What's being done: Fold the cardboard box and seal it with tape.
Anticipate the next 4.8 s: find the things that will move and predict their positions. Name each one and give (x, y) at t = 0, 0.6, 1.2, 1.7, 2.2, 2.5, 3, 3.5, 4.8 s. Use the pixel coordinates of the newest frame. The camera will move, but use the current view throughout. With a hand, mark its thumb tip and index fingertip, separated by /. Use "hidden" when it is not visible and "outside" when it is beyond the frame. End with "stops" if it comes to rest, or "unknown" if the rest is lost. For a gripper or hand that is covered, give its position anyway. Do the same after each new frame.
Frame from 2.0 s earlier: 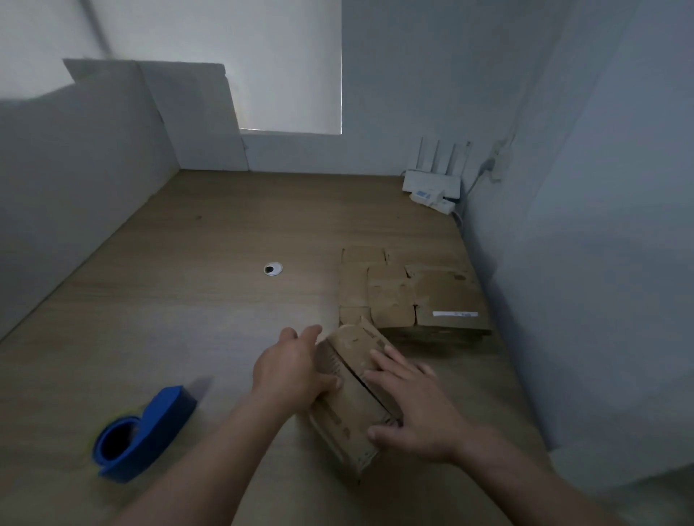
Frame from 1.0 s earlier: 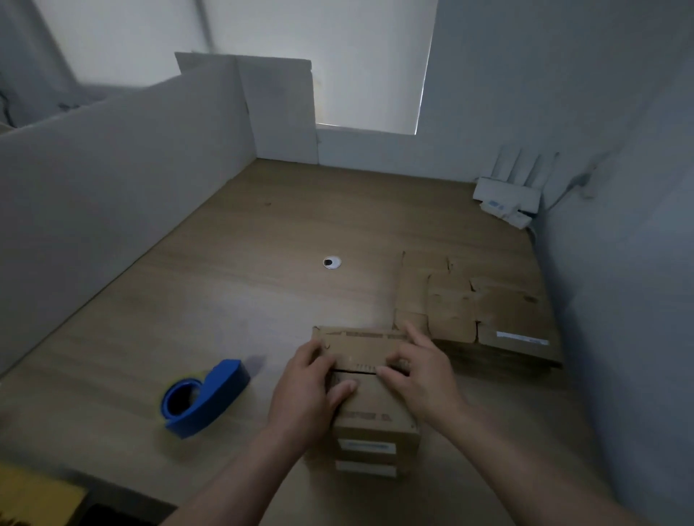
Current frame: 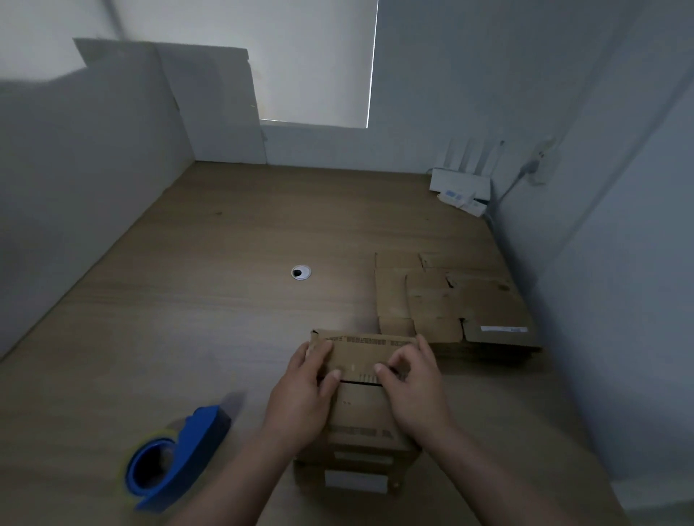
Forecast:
small brown cardboard box: (360, 403) (368, 405) (370, 410) (361, 413) (358, 398) (353, 388) (351, 393) (351, 388) (343, 400)
left hand: (337, 365)/(328, 334) (332, 371)/(323, 342) (334, 380)/(323, 348) (333, 383)/(324, 352) (332, 364)/(325, 337) (330, 354)/(322, 331) (325, 366)/(307, 330) (327, 353)/(307, 320) (309, 355)/(288, 327)
right hand: (376, 367)/(387, 373) (380, 371)/(394, 379) (383, 372)/(393, 379) (382, 381)/(393, 389) (381, 358)/(392, 367) (378, 351)/(387, 357) (371, 362)/(383, 369) (370, 353)/(381, 358) (374, 354)/(389, 318)

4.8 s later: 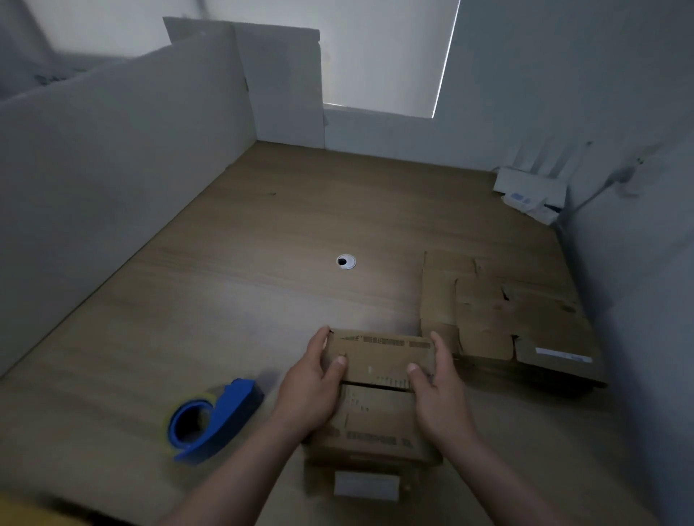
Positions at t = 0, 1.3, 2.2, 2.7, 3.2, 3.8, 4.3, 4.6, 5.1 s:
small brown cardboard box: (374, 407) (357, 407) (328, 424) (327, 442) (348, 435) (359, 438) stops
blue tape dispenser with tape roll: (213, 421) (273, 320) (293, 347) (316, 383) (344, 383) (351, 385) (361, 395) (348, 393) (342, 400)
left hand: (344, 352)/(327, 320) (292, 335)/(272, 310) (312, 373)/(301, 338) (318, 379)/(341, 362) (350, 377)/(361, 367) (355, 381)/(367, 371) (371, 386)/(382, 373) (359, 384)/(370, 374) (356, 391)/(364, 378)
right hand: (411, 363)/(432, 328) (397, 363)/(409, 328) (352, 432)/(382, 365) (351, 438)/(387, 370) (378, 427)/(389, 379) (396, 395)/(399, 405) (408, 405)/(411, 414) (421, 425)/(427, 431) (396, 432)/(388, 440)

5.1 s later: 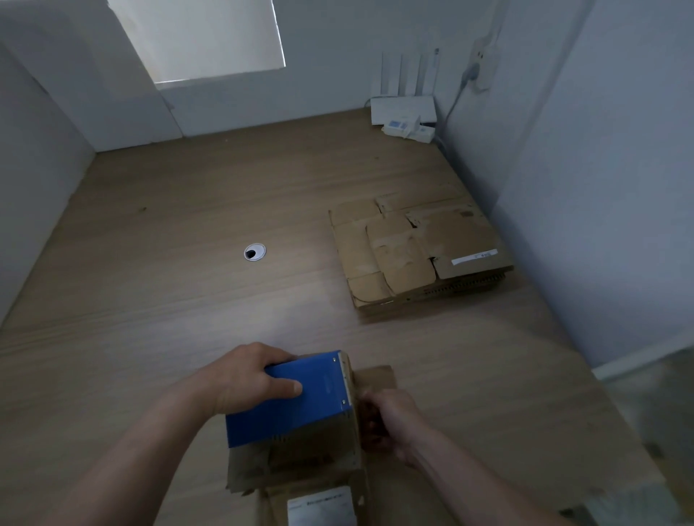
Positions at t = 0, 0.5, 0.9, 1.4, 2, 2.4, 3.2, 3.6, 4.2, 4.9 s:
small brown cardboard box: (304, 456) (288, 458) (280, 459) (283, 462) (322, 422) (323, 418) (316, 423) (321, 422) (327, 420) (310, 437)
blue tape dispenser with tape roll: (290, 398) (291, 397) (289, 394) (258, 412) (249, 420) (252, 416) (195, 465) (224, 448) (178, 438) (166, 429)
left hand: (303, 380)/(308, 362) (303, 379)/(307, 361) (302, 375)/(304, 362) (270, 390)/(272, 388) (255, 398)/(260, 393) (258, 390)/(262, 391) (208, 440)/(206, 441) (237, 418)/(220, 423) (177, 409)/(171, 412) (162, 399)/(158, 383)
right hand: (360, 392)/(356, 403) (328, 421)/(354, 363) (326, 408)/(338, 366) (339, 407)/(340, 360) (371, 367)/(359, 352) (358, 358)/(356, 359) (357, 362)/(353, 358) (357, 361)/(355, 357) (347, 399)/(357, 360) (267, 429)/(283, 362)

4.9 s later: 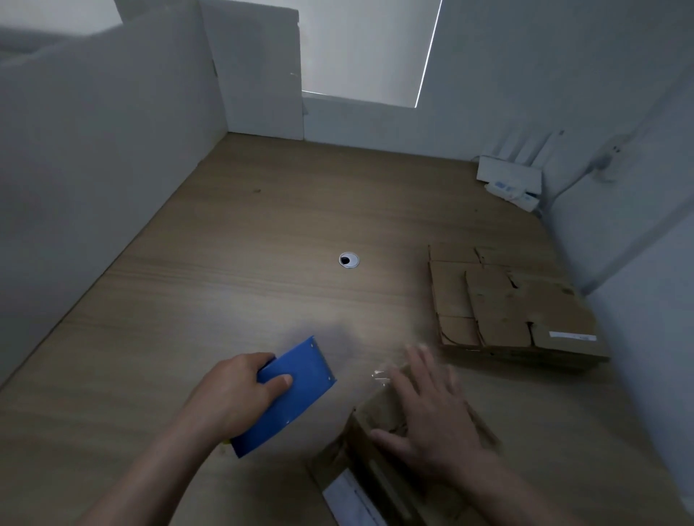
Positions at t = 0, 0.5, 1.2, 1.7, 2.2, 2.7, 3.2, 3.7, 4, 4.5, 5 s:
small brown cardboard box: (399, 456) (397, 461) (419, 457) (419, 457) (419, 457) (419, 457) (413, 463) (412, 471) (413, 473) (426, 477) (423, 474)
blue tape dispenser with tape roll: (282, 396) (289, 408) (415, 418) (358, 428) (355, 408) (350, 410) (330, 422) (285, 475) (304, 464) (305, 455) (293, 475)
left hand: (291, 367)/(279, 351) (295, 386)/(289, 366) (430, 403)/(418, 375) (369, 408)/(363, 394) (362, 379)/(360, 388) (359, 380)/(354, 383) (338, 400)/(336, 404) (293, 448)/(292, 455) (312, 434)/(301, 446) (319, 426)/(297, 436) (302, 443)/(278, 455)
right hand: (367, 431)/(384, 373) (360, 402)/(365, 368) (446, 385)/(436, 388) (447, 361)/(451, 358) (431, 352)/(437, 349) (433, 353)/(442, 334) (415, 367)/(407, 348) (410, 374)/(402, 351) (408, 374)/(402, 352) (362, 457)/(346, 382) (362, 460)/(357, 421)

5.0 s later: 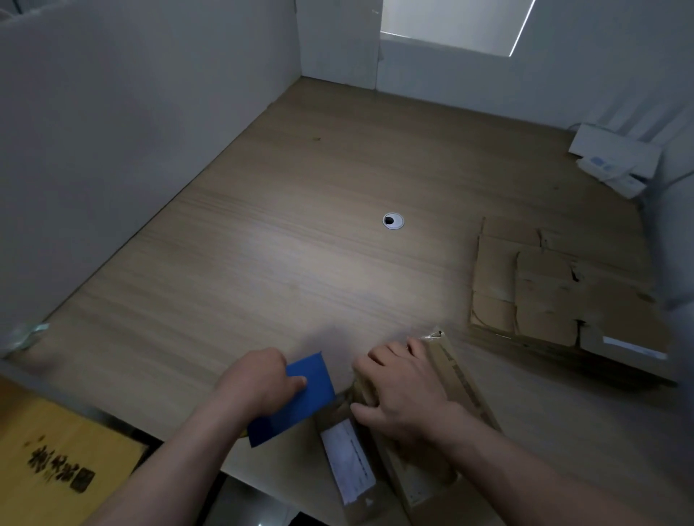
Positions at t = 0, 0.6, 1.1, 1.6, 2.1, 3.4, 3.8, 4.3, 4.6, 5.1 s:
small brown cardboard box: (410, 434) (405, 432) (408, 422) (399, 409) (400, 388) (423, 402) (418, 414) stops
blue tape dispenser with tape roll: (291, 399) (277, 393) (286, 383) (295, 382) (291, 361) (311, 364) (360, 375) (380, 379) (388, 366) (327, 340)
left hand: (303, 375)/(281, 380) (291, 365)/(273, 372) (301, 355)/(286, 361) (310, 353)/(298, 353) (310, 336)/(300, 338) (332, 342)/(334, 335) (371, 351)/(386, 331) (394, 360)/(400, 334) (393, 351)/(400, 331) (336, 327)/(343, 318)
right hand: (352, 404)/(358, 370) (343, 371)/(355, 337) (408, 339)/(426, 362) (412, 386)/(428, 331) (408, 400)/(434, 332) (368, 441)/(386, 365) (428, 362)/(416, 349) (437, 373)/(428, 372) (446, 357)/(443, 354) (481, 344)/(482, 340)

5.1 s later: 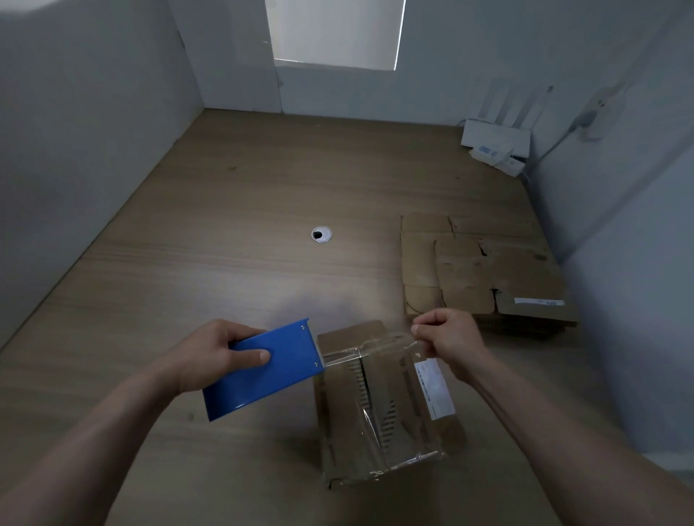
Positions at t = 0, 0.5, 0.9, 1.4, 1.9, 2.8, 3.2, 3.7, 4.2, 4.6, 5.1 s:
blue tape dispenser with tape roll: (264, 368) (271, 369) (276, 371) (248, 386) (264, 385) (231, 381) (216, 403) (214, 410) stops
left hand: (272, 353)/(279, 342) (279, 351)/(284, 342) (282, 352)/(287, 344) (249, 371)/(258, 360) (275, 362)/(266, 362) (248, 377)/(229, 357) (230, 428)/(205, 397) (357, 362)/(356, 350) (337, 342)/(338, 370) (333, 345)/(328, 374) (366, 342)/(336, 367)
right hand: (414, 332)/(414, 328) (410, 333)/(425, 313) (373, 349)/(379, 317) (370, 352)/(376, 320) (370, 352)/(374, 320) (369, 352)/(374, 321) (377, 357)/(383, 326) (376, 354)/(376, 340) (385, 337)/(375, 342) (393, 337)/(381, 348) (380, 333)/(383, 351)

